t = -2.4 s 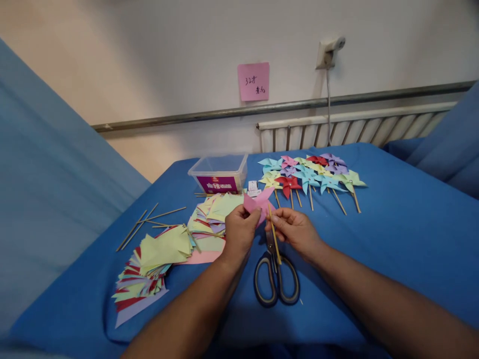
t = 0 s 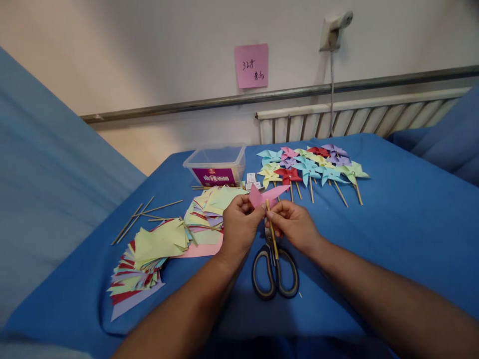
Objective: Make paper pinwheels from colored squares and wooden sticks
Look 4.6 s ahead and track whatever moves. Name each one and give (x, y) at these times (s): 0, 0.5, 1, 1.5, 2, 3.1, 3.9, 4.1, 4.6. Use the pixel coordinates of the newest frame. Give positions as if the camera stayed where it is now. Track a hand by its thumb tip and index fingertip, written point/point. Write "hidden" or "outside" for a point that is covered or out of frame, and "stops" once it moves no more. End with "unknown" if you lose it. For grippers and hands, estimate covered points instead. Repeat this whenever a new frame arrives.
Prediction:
wooden stick: (272, 230) (275, 230) (276, 234) (278, 234) (279, 233) (276, 232) (278, 209) (276, 210) (274, 215)
right hand: (264, 211)/(272, 218) (265, 209)/(273, 218) (264, 212)/(272, 220) (264, 211)/(273, 220) (266, 213)/(272, 222) (265, 213)/(269, 220) (288, 193)/(290, 203) (284, 195)/(287, 205) (279, 200)/(281, 207)

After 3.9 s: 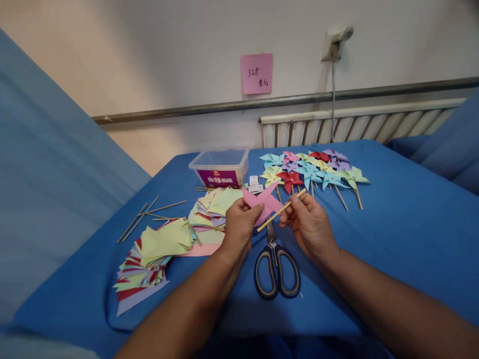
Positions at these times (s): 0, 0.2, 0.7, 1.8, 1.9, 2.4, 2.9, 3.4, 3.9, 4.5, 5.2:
wooden stick: (281, 210) (280, 211) (277, 216) (272, 227) (272, 227) (273, 227) (273, 228) (276, 227) stops
right hand: (291, 194)/(292, 204) (288, 197)/(290, 206) (282, 202)/(284, 208) (268, 214)/(272, 220) (268, 215)/(272, 220) (268, 215)/(273, 220) (268, 215)/(274, 220) stops

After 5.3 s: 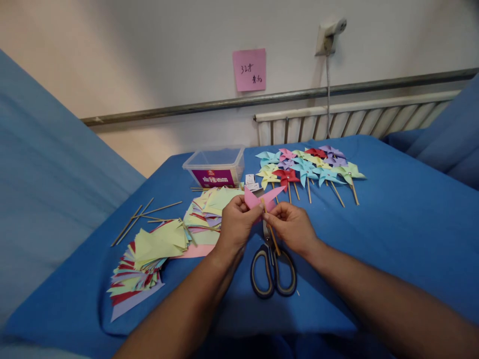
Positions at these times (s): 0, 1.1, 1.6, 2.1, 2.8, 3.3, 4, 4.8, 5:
pink paper pinwheel: (262, 201) (263, 197) (267, 202) (266, 206) (266, 207) (257, 200) (250, 197) (260, 200) (262, 202)
wooden stick: (272, 230) (274, 221) (271, 232) (268, 238) (272, 237) (264, 228) (250, 231) (253, 236) (256, 235)
left hand: (266, 205)/(256, 202) (262, 202)/(260, 197) (262, 198)/(262, 195) (267, 206)/(261, 200) (270, 207)/(268, 204) (259, 198)/(255, 198) (256, 201)/(256, 198) (265, 215)/(266, 209) (266, 214)/(269, 211)
right hand: (262, 214)/(271, 221) (270, 204)/(272, 213) (269, 207)/(264, 209) (265, 211)/(262, 213) (268, 209)/(270, 206) (262, 218)/(262, 219) (259, 228)/(257, 230) (272, 212)/(267, 212) (270, 212)/(270, 215)

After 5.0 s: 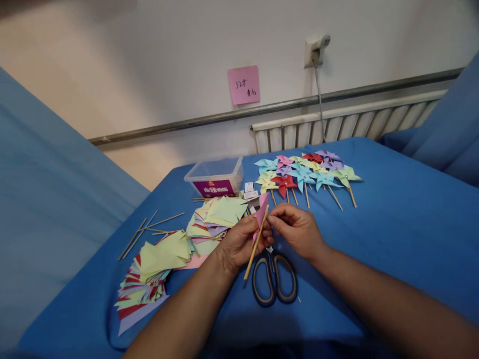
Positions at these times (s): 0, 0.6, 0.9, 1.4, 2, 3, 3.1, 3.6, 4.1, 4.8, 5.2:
pink paper pinwheel: (261, 210) (262, 214) (261, 213) (264, 213) (267, 216) (268, 217) (268, 217) (269, 218) (272, 222) (273, 226) (274, 226)
wooden stick: (256, 242) (255, 247) (261, 243) (264, 241) (267, 245) (275, 244) (275, 244) (274, 248) (274, 253) (272, 258) (273, 258)
left hand: (266, 221)/(268, 218) (266, 221)/(267, 219) (262, 213)/(263, 209) (265, 212)/(266, 209) (270, 216)/(270, 212) (269, 216)/(267, 213) (269, 215)/(267, 214) (272, 217)/(271, 215) (273, 219)/(272, 217) (277, 226)/(278, 219) (277, 226)/(276, 220)
right hand: (268, 219)/(268, 222) (269, 218)/(270, 221) (271, 211)/(274, 217) (267, 220)/(270, 215) (271, 215)/(272, 209) (274, 209)/(276, 217) (270, 214)/(276, 218) (282, 201)/(276, 206) (282, 201)/(278, 207) stops

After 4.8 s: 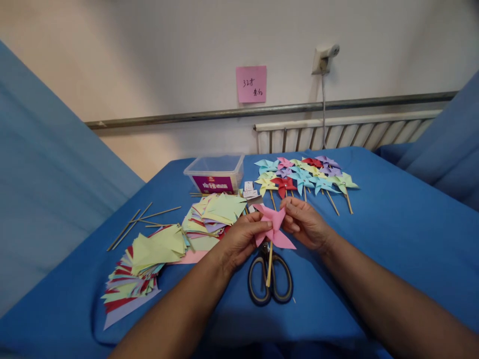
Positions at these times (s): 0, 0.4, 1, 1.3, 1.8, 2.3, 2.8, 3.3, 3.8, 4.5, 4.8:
pink paper pinwheel: (272, 225) (274, 226) (269, 219) (271, 216) (270, 220) (262, 215) (260, 215) (259, 214) (258, 212) stops
wooden stick: (270, 257) (271, 257) (274, 247) (279, 243) (270, 250) (261, 243) (264, 240) (265, 240) (263, 235) stops
left hand: (277, 226)/(278, 219) (277, 225)/(275, 220) (270, 217)/(267, 221) (267, 212)/(269, 217) (273, 218)/(274, 219) (265, 213)/(264, 212) (265, 213)/(263, 212) (264, 212)/(262, 210) (260, 209)/(255, 208) stops
right hand: (285, 204)/(282, 209) (283, 203)/(282, 207) (270, 218)/(271, 213) (272, 215)/(271, 211) (269, 219)/(268, 214) (263, 226)/(271, 222) (264, 221)/(270, 216) (266, 222)/(270, 219) (256, 233)/(262, 235) stops

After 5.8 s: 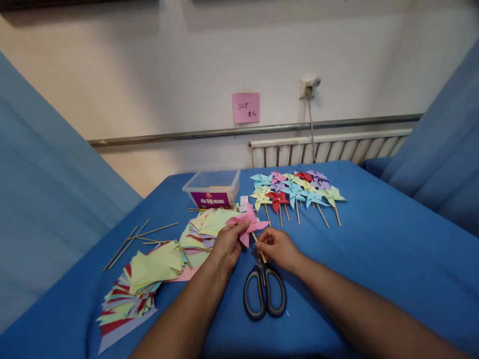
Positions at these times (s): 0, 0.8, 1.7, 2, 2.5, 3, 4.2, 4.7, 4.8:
pink paper pinwheel: (249, 223) (275, 203) (264, 208) (268, 205) stops
wooden stick: (258, 244) (279, 221) (267, 220) (273, 225) (273, 225) (273, 225) (273, 225) hidden hidden
light green paper square: (219, 221) (219, 221) (219, 221) (219, 221) (219, 221) (225, 217) (273, 211) (261, 216) (259, 216)
left hand: (253, 222)/(249, 222) (261, 215)/(256, 216) (244, 218)/(242, 217) (228, 216)/(225, 214) (207, 238)/(206, 233) (227, 229)/(227, 230) (255, 215)/(250, 205) (255, 215)/(252, 218) (251, 212)/(252, 213)
right hand: (252, 245)/(260, 245) (276, 223)/(279, 230) (271, 223)/(274, 230) (279, 216)/(284, 229) (266, 228)/(276, 239) (260, 234)/(269, 243) (280, 206)/(276, 206) (270, 219)/(266, 221) (268, 221)/(264, 222)

